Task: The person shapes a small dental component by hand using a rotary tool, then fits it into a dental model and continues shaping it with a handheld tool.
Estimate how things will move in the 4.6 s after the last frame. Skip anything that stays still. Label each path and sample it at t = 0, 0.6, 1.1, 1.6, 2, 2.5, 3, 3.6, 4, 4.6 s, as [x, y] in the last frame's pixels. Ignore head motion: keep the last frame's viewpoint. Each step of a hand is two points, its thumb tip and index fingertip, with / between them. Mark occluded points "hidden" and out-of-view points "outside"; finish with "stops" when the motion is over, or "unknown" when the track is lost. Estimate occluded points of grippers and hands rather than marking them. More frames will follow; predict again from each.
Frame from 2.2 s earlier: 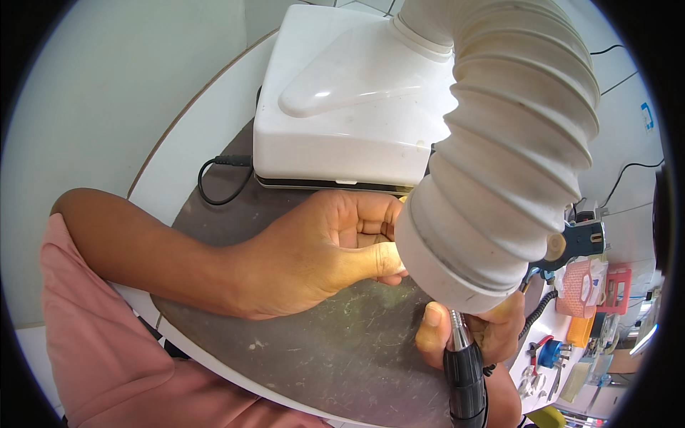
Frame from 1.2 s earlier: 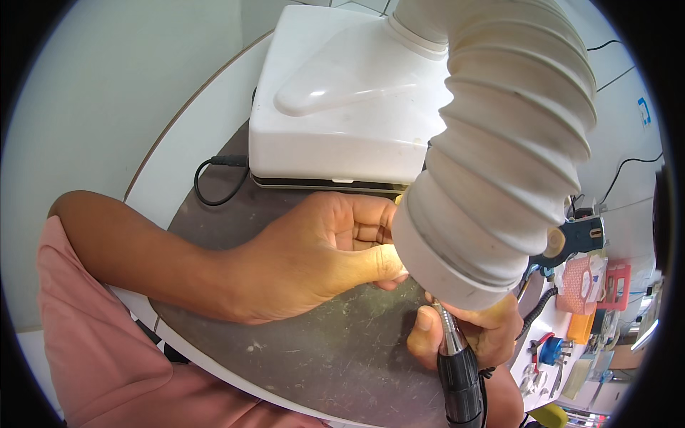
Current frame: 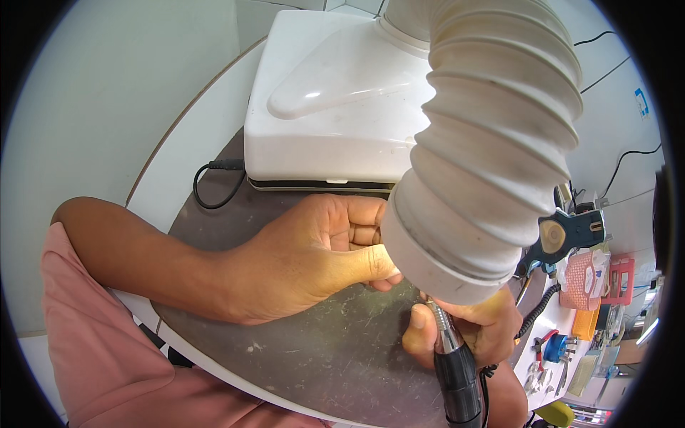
right hand: [407, 314]/[410, 288] [411, 313]/[418, 290] [407, 316]/[412, 290] [423, 316]/[423, 291] [415, 313]/[430, 293] [412, 313]/[429, 291] [409, 315]/[415, 292] [404, 316]/[415, 293] [402, 316]/[421, 295] [404, 311]/[427, 294]

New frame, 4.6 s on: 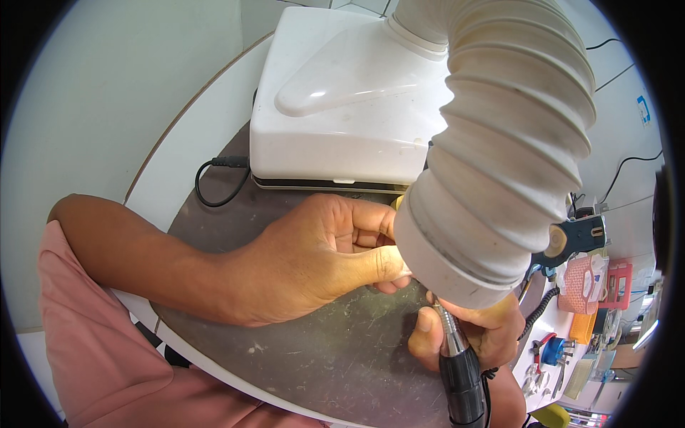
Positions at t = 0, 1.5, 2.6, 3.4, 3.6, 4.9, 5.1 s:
right hand: [407, 314]/[432, 296] [407, 314]/[423, 294] [403, 317]/[430, 298] [408, 317]/[426, 295] [404, 320]/[422, 297] [408, 321]/[417, 303] [408, 323]/[418, 301]

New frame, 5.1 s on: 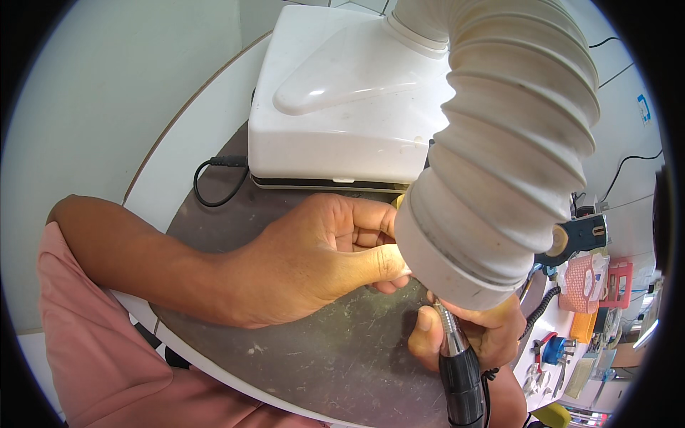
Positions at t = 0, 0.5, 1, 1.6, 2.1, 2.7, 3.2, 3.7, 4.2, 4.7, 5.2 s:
left hand: [413, 266]/[429, 258] [414, 258]/[434, 257] [418, 257]/[429, 256] [417, 260]/[427, 259] [419, 259]/[431, 258] [419, 261]/[428, 260] [417, 264]/[427, 268] [413, 267]/[424, 271] [414, 262]/[422, 261] stops

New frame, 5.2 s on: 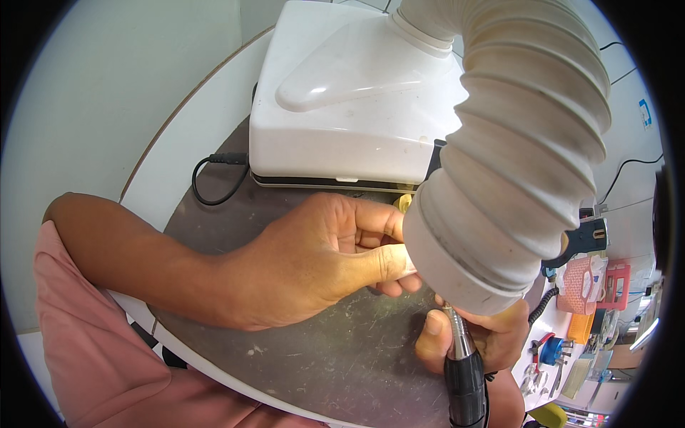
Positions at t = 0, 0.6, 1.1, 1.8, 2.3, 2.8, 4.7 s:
left hand: [422, 264]/[430, 262] [423, 258]/[430, 263] [424, 262]/[428, 267] [416, 269]/[436, 256] [413, 268]/[432, 255] [417, 262]/[432, 252] [419, 268]/[409, 258]
right hand: [411, 324]/[423, 302] [406, 320]/[428, 301] [409, 324]/[420, 304] [421, 317]/[444, 292] [419, 323]/[427, 294] [425, 323]/[430, 299] [403, 325]/[457, 301]

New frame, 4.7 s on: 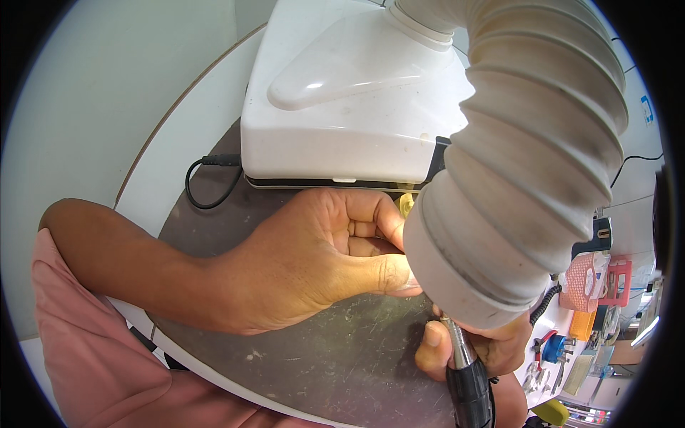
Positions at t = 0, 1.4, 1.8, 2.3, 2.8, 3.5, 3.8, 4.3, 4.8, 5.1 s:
black and silver rotary handpiece: [468, 385] [483, 387] [581, 348] [551, 374] [547, 320] [540, 315] stops
small white dental crown: hidden hidden hidden hidden hidden hidden hidden [425, 303] [427, 318] [426, 322]
small metal abutment: hidden hidden [442, 298] [442, 298] [442, 298] [445, 295] [452, 289] [440, 315] [428, 323] [428, 328]
left hand: [421, 272]/[411, 261] [414, 271]/[404, 260] [431, 266]/[433, 255] [417, 308]/[418, 300] [419, 311]/[416, 309] [423, 308]/[424, 299] [417, 305]/[428, 290] [420, 306]/[435, 283] [424, 317]/[431, 309] [423, 321]/[427, 313]
right hand: [405, 328]/[460, 305] [428, 329]/[442, 313] [567, 272]/[554, 261] [527, 372]/[523, 371] [541, 325]/[550, 311] [455, 308]/[462, 299] [454, 299]/[462, 293] [445, 317]/[461, 312] [430, 324]/[447, 323] [429, 327]/[447, 329]

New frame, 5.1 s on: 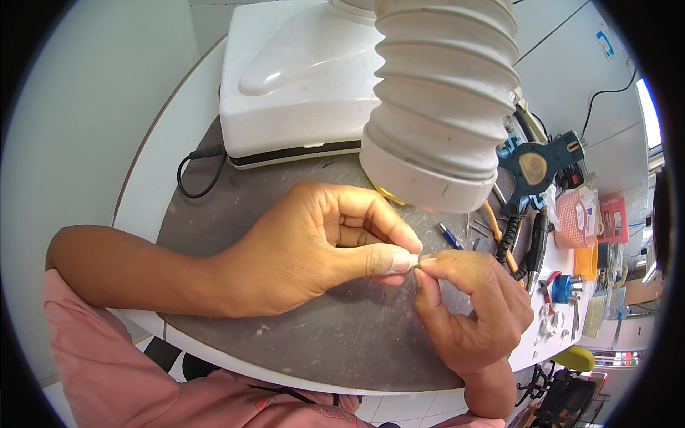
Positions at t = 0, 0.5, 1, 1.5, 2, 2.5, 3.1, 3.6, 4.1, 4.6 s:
left hand: [410, 258]/[414, 252] [407, 260]/[413, 253] [404, 269]/[412, 253] [408, 272]/[414, 256] [406, 265]/[412, 254] [403, 271]/[408, 261] [407, 259]/[413, 249] [403, 263]/[410, 252] [397, 274]/[410, 254] [396, 272]/[410, 258]

